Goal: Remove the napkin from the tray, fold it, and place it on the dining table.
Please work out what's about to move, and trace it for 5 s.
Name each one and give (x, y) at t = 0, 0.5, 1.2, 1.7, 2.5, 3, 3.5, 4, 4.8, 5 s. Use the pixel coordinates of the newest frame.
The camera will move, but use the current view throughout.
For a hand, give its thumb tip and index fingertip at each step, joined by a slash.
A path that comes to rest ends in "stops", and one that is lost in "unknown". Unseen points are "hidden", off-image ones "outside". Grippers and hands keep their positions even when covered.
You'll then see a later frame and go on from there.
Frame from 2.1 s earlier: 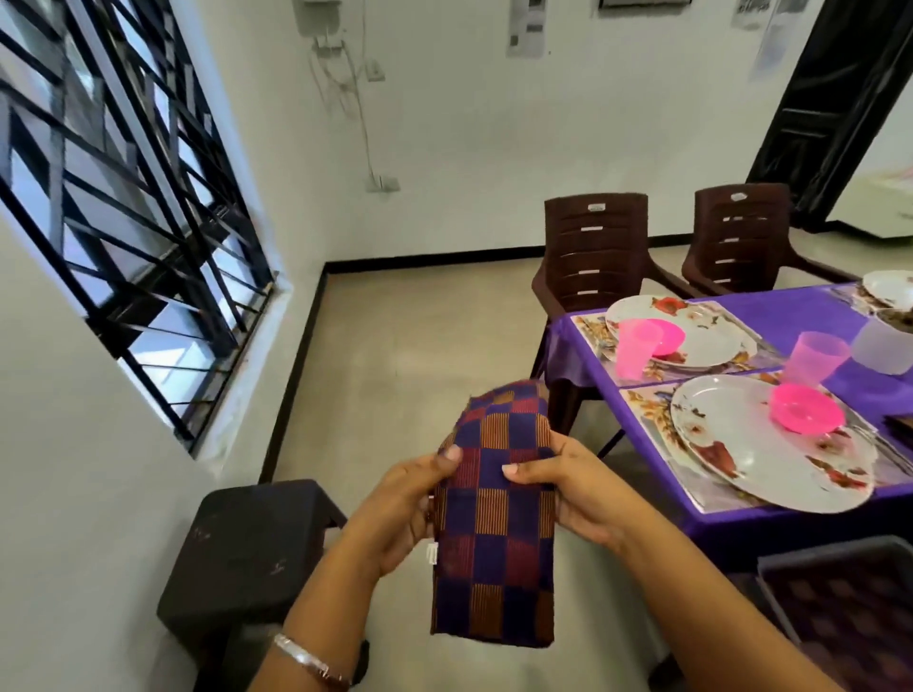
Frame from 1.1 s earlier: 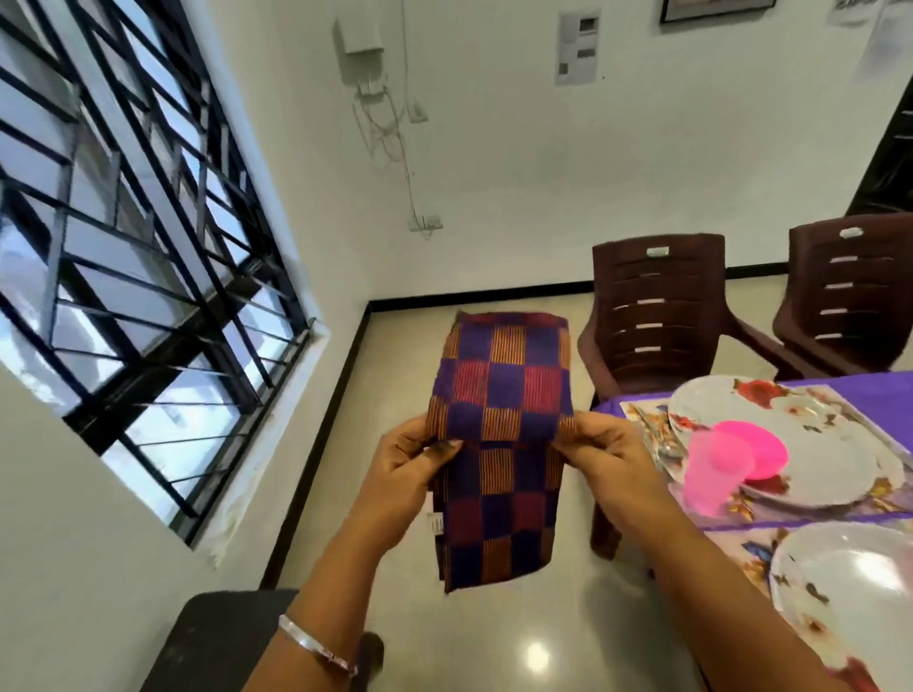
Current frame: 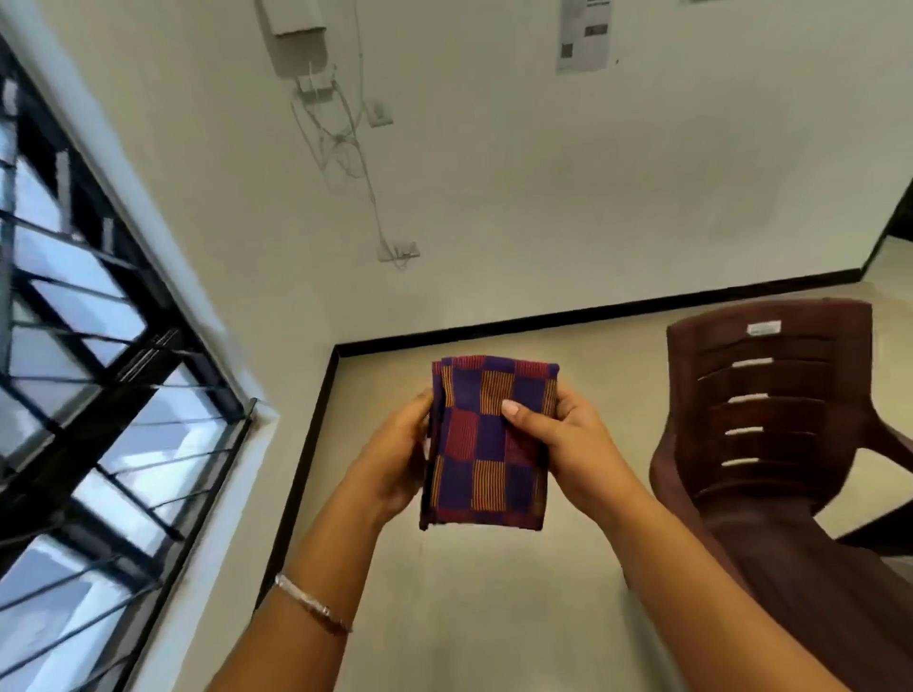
purple and orange checkered napkin: (489, 444) (550, 254) (623, 174) (734, 180) outside outside outside outside outside outside
left hand: (440, 383)/(470, 397) (552, 273)/(536, 246) (623, 173)/(621, 167) (731, 147)/(737, 154) outside outside outside outside outside outside
right hand: (507, 408)/(505, 386) (559, 246)/(562, 239) (625, 177)/(638, 172) (736, 166)/(760, 155) outside outside outside outside outside outside

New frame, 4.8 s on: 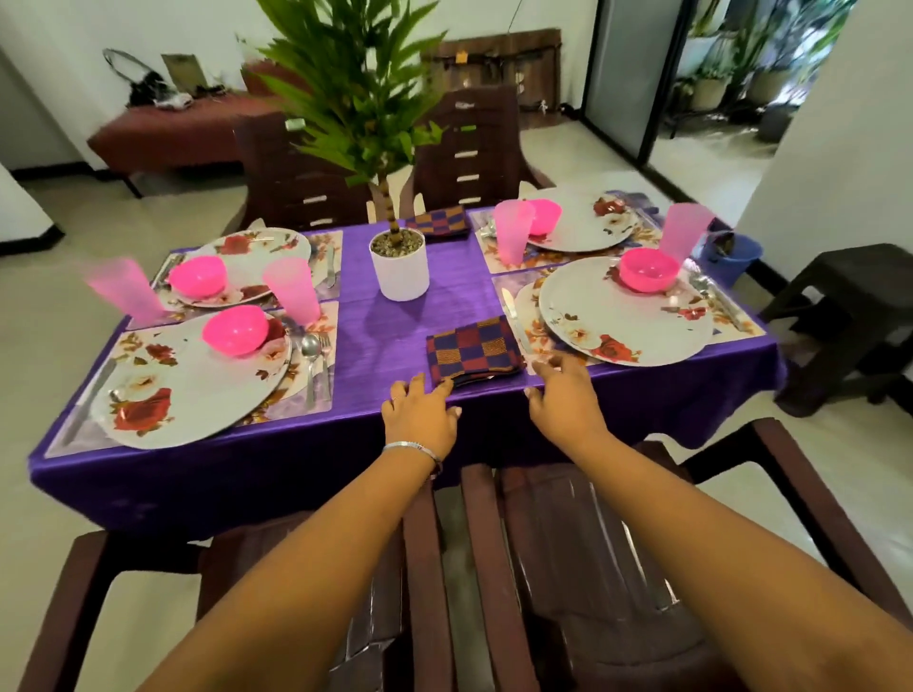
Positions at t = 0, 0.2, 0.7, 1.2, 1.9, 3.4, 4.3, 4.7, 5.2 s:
purple and orange checkered napkin: hidden hidden hidden hidden hidden (482, 261) (482, 261) (485, 268) (482, 230)
left hand: (455, 407)/(447, 379) (498, 453)/(495, 438) outside outside outside (580, 132)/(583, 124) (473, 226)/(463, 228) (456, 255)/(444, 261) (473, 203)/(470, 207)
right hand: (532, 385)/(536, 359) (586, 442)/(590, 407) outside outside outside (593, 111)/(593, 108) (470, 190)/(471, 189) (466, 211)/(466, 208) (475, 195)/(454, 199)

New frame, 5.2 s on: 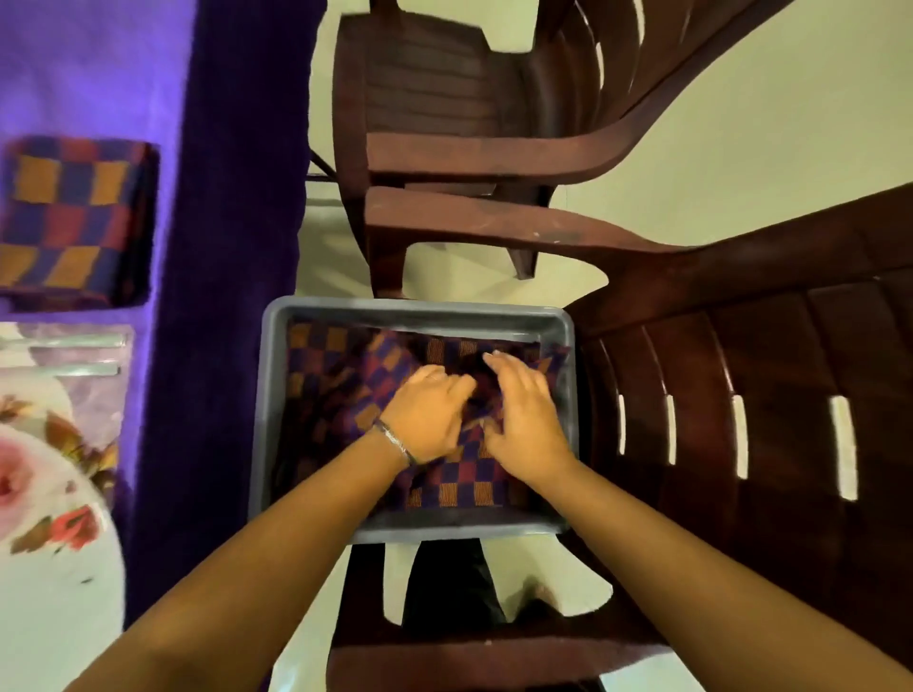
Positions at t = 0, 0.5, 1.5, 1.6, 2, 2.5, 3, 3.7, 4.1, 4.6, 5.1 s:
purple and orange checkered napkin: (414, 421) outside hidden hidden hidden hidden hidden hidden hidden hidden hidden
left hand: (455, 409)/(460, 403) outside unknown
right hand: (490, 424)/(485, 359) (535, 688)/(513, 640) unknown

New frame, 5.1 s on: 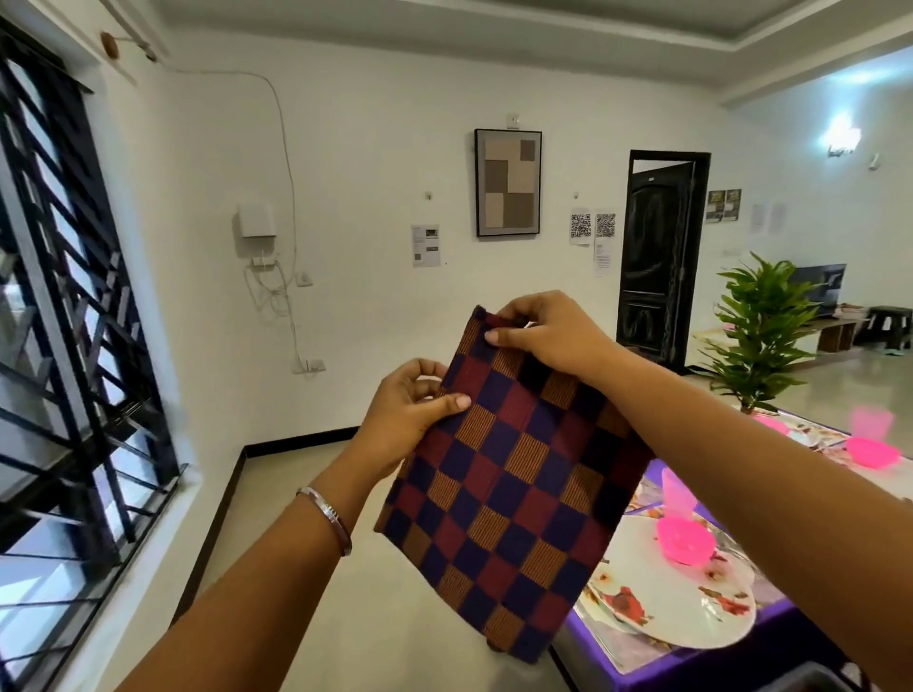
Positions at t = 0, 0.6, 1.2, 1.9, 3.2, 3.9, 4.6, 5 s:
purple and orange checkered napkin: (511, 485) (461, 429) (464, 448) (485, 424) (520, 486) (516, 663) outside (555, 687)
left hand: (470, 397)/(455, 378) (454, 344)/(467, 349) (409, 355)/(415, 352) (407, 391)/(407, 346) (491, 453)/(525, 450) (502, 619)/(514, 610) (472, 688)/(491, 645) (516, 612)/(530, 612)
right hand: (486, 333)/(487, 332) (538, 350)/(587, 351) (544, 384)/(560, 347) (557, 386)/(554, 358) (523, 390)/(520, 378) (542, 648)/(542, 616) outside/(535, 665) (589, 667)/(596, 667)

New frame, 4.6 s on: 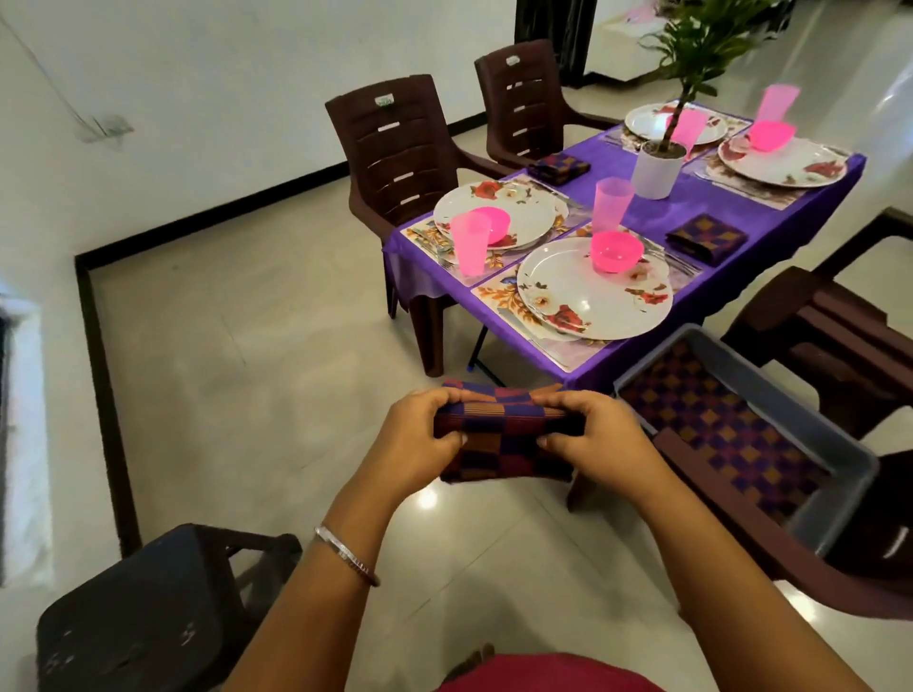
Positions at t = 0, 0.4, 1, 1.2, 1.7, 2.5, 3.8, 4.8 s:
purple and orange checkered napkin: (502, 432) (547, 410) (671, 297) (721, 281) (787, 238) (749, 207) (737, 208) (737, 208)
purple and orange checkered napkin: (720, 431) (720, 431) (720, 431) (720, 431) (720, 431) (720, 431) (720, 431) (761, 389)
left hand: (463, 433)/(475, 392) (498, 357)/(511, 353) (642, 252)/(639, 261) (699, 261)/(684, 266) (763, 209)/(754, 209) (720, 209)/(731, 199) (727, 365)/(737, 365) (756, 377)/(788, 360)
right hand: (540, 438)/(525, 398) (583, 385)/(584, 382) (710, 291)/(700, 282) (765, 275)/(760, 265) (813, 241)/(827, 216) (758, 215)/(779, 211) (791, 392)/(786, 386) (780, 376)/(773, 378)

